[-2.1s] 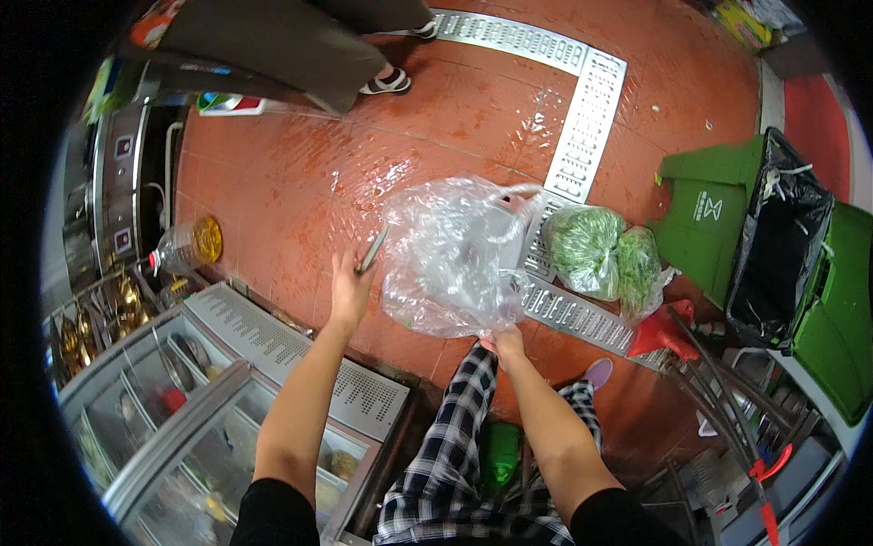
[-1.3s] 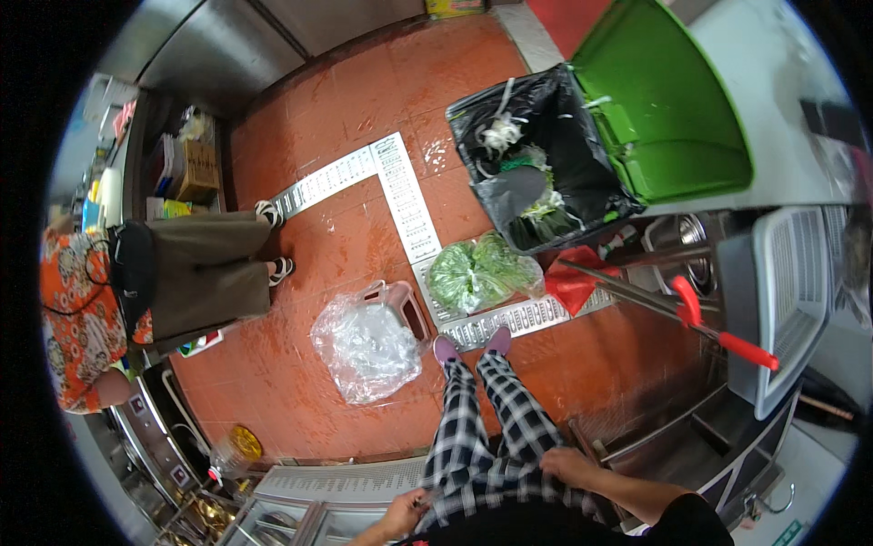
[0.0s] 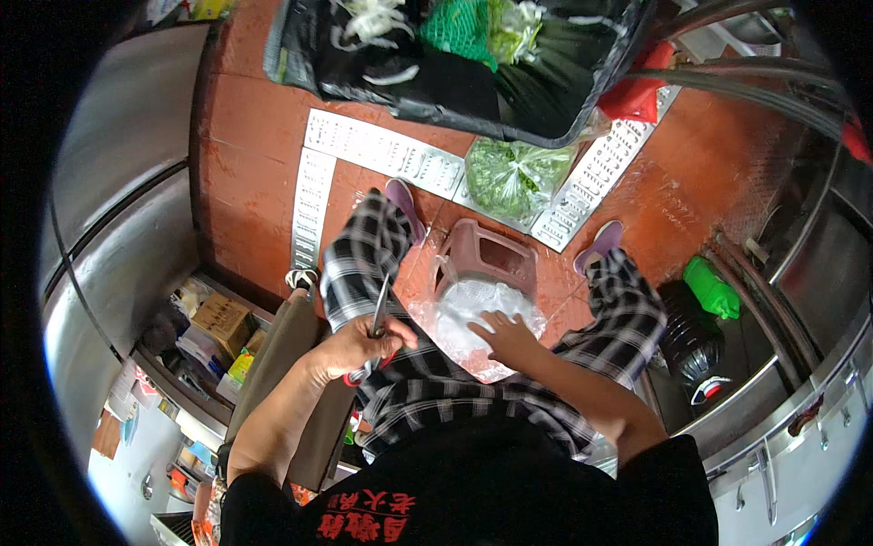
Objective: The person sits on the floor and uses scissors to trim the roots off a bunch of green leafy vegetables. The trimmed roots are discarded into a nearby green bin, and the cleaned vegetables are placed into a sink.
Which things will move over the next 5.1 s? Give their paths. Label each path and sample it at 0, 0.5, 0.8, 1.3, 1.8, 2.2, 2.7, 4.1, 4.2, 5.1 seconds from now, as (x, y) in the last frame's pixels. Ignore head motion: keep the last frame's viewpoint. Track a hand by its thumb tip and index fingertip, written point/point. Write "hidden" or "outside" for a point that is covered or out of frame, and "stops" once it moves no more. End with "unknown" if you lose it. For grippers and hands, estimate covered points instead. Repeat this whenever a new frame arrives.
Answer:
red-handled scissors: (374, 332) (488, 237) (515, 288) (577, 350) (611, 191) (586, 123) (637, 201) (587, 217) (588, 217) (563, 274)
crumpled empty clear plastic bag: (480, 322) (475, 276) (495, 276) stops
large tied bag of leafy greens: (511, 182) (511, 182) (511, 182) (511, 182) (513, 171) (510, 172) (464, 167) (418, 116) stops
small clear plastic produce bag: (562, 139) (562, 139) (562, 139) (562, 139) (562, 139) (561, 121) (587, 184) (539, 187) stops
left hand: (402, 346)/(414, 344) (473, 250)/(479, 253) (494, 216)/(503, 218) (572, 241)/(559, 232) (521, 182)/(519, 161) (523, 181)/(517, 171) (448, 153)/(448, 152) (510, 184)/(510, 186) (510, 181)/(510, 183) (514, 202)/(509, 202)
right hand: (493, 354)/(473, 323) (482, 285)/(488, 283) (520, 244)/(518, 230) (552, 272)/(566, 246) (585, 171)/(591, 152) (563, 113)/(578, 109) (620, 168)/(635, 160) (575, 211)/(584, 215) (575, 210)/(582, 215) (546, 252)/(543, 250)

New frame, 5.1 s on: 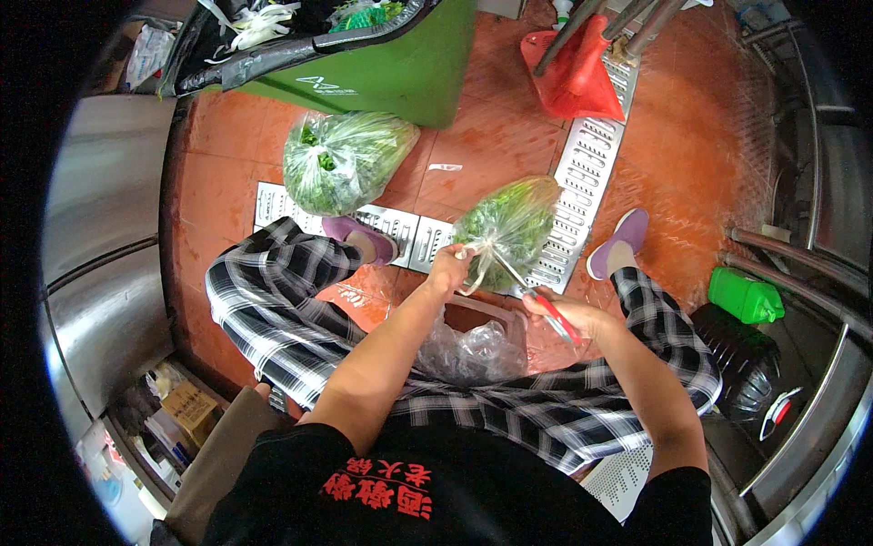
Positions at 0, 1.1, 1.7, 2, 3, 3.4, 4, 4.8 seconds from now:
red-handled scissors: (532, 295) (525, 283) (572, 281) (581, 246) (563, 266) stops
small clear plastic produce bag: (506, 231) (501, 230) (487, 232) (487, 235) (490, 226) (500, 223) (486, 181) (556, 210)
large bunch of cilantro with roots: hidden hidden hidden hidden (477, 215) (494, 219) (451, 206) (548, 208)
left hand: (475, 249)/(470, 251) (484, 268)/(478, 265) (415, 239)/(421, 243) (455, 248)/(436, 240) (407, 223)/(406, 225) (392, 191)/(398, 192) (411, 238)/(476, 249) (423, 214)/(514, 229)
right hand: (522, 297)/(523, 301) (513, 273)/(516, 292) (557, 274)/(560, 279) (570, 249)/(590, 244) (589, 244)/(594, 241) (549, 282)/(555, 280) (743, 104)/(731, 148) (760, 132)/(742, 195)

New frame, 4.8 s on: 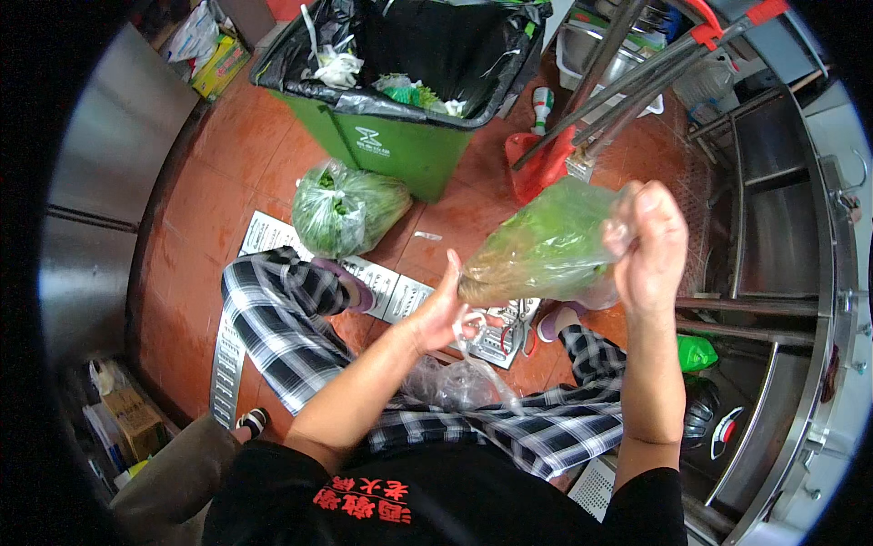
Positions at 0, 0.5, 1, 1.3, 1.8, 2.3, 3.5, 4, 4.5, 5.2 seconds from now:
small clear plastic produce bag: (548, 246) (488, 247) (461, 272) (455, 274) (519, 226) (558, 175) (455, 90) stops
large bunch of cilantro with roots: (543, 246) (487, 236) (456, 274) (451, 274) (455, 269) (455, 269) (455, 269) (455, 269) (455, 270) (457, 278)
left hand: (450, 250)/(505, 272) (417, 234)/(423, 236) (409, 286)/(407, 288) (412, 283)/(410, 287) (440, 195)/(432, 213) (528, 116)/(543, 88) (420, 121)/(427, 115) (402, 295)/(399, 294) (406, 287)/(404, 283) (410, 263)/(398, 259)
right hand: (644, 193)/(639, 219) (478, 347)/(483, 343) (503, 241)/(508, 244) (486, 268)/(493, 273) (615, 201)/(608, 206) (570, 186)/(584, 118) (548, 309)/(548, 309) (511, 341)/(520, 337) (510, 342)/(528, 332) (509, 336)/(526, 333)

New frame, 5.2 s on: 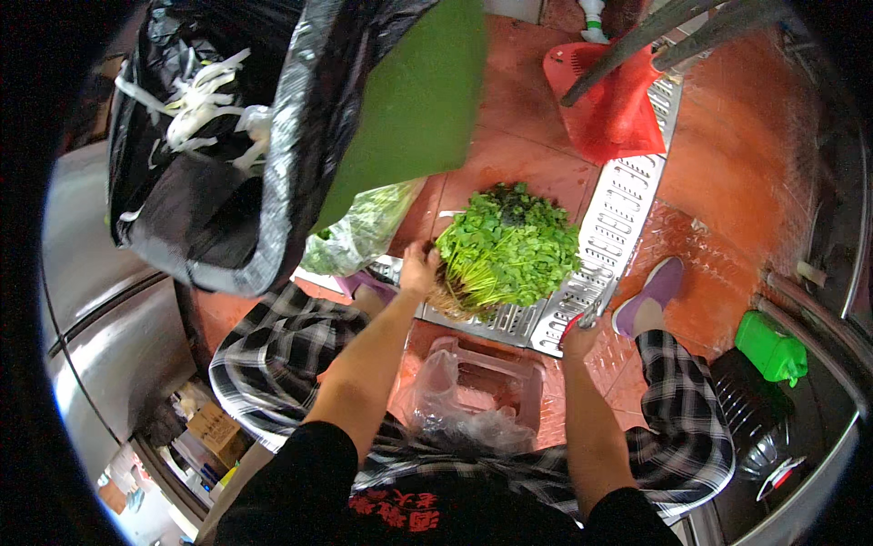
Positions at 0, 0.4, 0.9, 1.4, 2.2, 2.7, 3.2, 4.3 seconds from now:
red-handled scissors: (591, 317) (535, 297) (463, 238) (701, 384) (640, 453) (665, 456) (720, 387) (662, 456)
large bunch of cilantro with roots: (503, 254) (505, 252) (476, 251) (479, 239) stops
small handful of cilantro sprigs: hidden hidden hidden hidden (492, 314) (516, 330) (460, 249) (497, 300)
left hand: (437, 252)/(423, 245) (452, 235)/(451, 237) (500, 298)/(516, 296) (517, 252)/(509, 256) (536, 261)/(542, 274) (585, 279)/(582, 295) (490, 219)/(484, 211) (548, 267)/(527, 280)
right hand: (575, 318)/(596, 314) (528, 286)/(540, 282) (471, 258)/(469, 222) (661, 381)/(685, 326) (590, 392)/(603, 324) (615, 390)/(619, 337) (664, 340)/(651, 322) (605, 391)/(611, 325)

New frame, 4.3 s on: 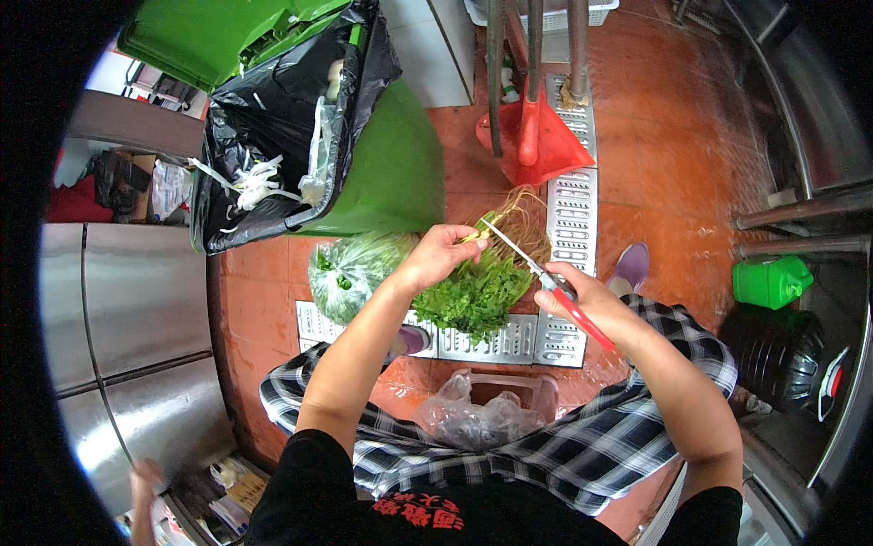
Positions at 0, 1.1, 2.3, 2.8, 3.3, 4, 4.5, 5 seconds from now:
red-handled scissors: (551, 284) (594, 272) (556, 284) (557, 285) (585, 263) (611, 262) (620, 242) (671, 251)
small handful of cilantro sprigs: (461, 273) (475, 278) (460, 274) (466, 277) (403, 259) (494, 186) hidden hidden
left hand: (487, 242)/(478, 257) (492, 245)/(484, 234) (482, 241)/(483, 255) (486, 241)/(496, 248) (291, 262)/(302, 225) (342, 156)/(368, 109) unknown
right hand: (536, 298)/(547, 272) (578, 281)/(592, 266) (545, 304)/(552, 265) (545, 303)/(555, 268) (570, 270)/(580, 243) (599, 265)/(609, 244) (609, 241)/(617, 223) (651, 243)/(657, 232)

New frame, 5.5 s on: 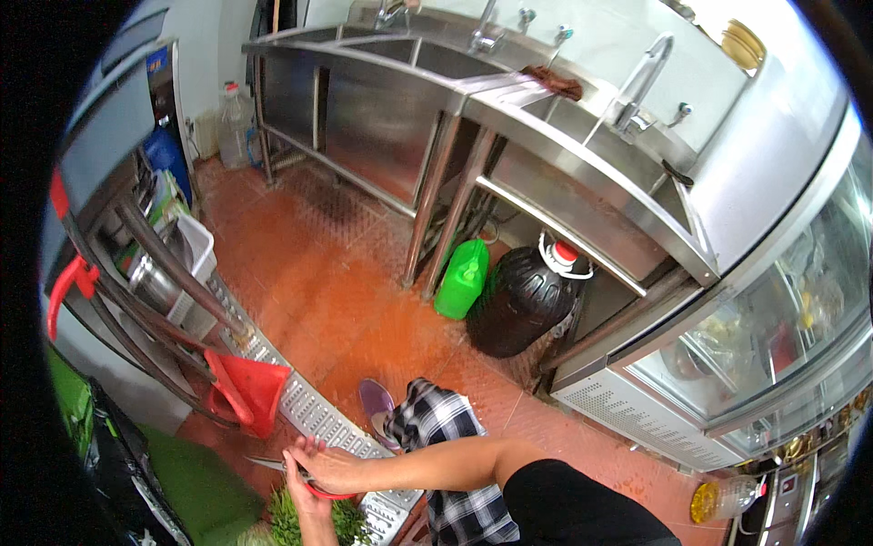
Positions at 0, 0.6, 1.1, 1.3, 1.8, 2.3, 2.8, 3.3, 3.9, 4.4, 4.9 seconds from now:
red-handled scissors: (303, 476) hidden hidden hidden (335, 519) (341, 479) (324, 469) (317, 490) (329, 478) (339, 467) (334, 492)
small handful of cilantro sprigs: hidden hidden hidden hidden hidden hidden (281, 513) (288, 529) (301, 521) (318, 526) (313, 526)
left hand: (282, 454)/(304, 442) (268, 514)/(281, 511) (264, 519)/(277, 515) (274, 513)/(284, 507) (310, 507)/(329, 497) (288, 498)/(287, 500) (270, 490)/(268, 491) (263, 490)/(274, 490) (281, 478)/(291, 482) (317, 504)/(304, 505) (291, 500)/(295, 499)
right hand: (322, 478)/(294, 451) (609, 132)/(605, 115) (603, 138)/(604, 119) (601, 124)/(598, 115) (344, 499)/(312, 487) (342, 497)/(337, 472) (327, 491)/(324, 462) (316, 505)/(323, 489) (322, 487)/(334, 474) (329, 479)/(343, 463) (326, 503)/(341, 490)

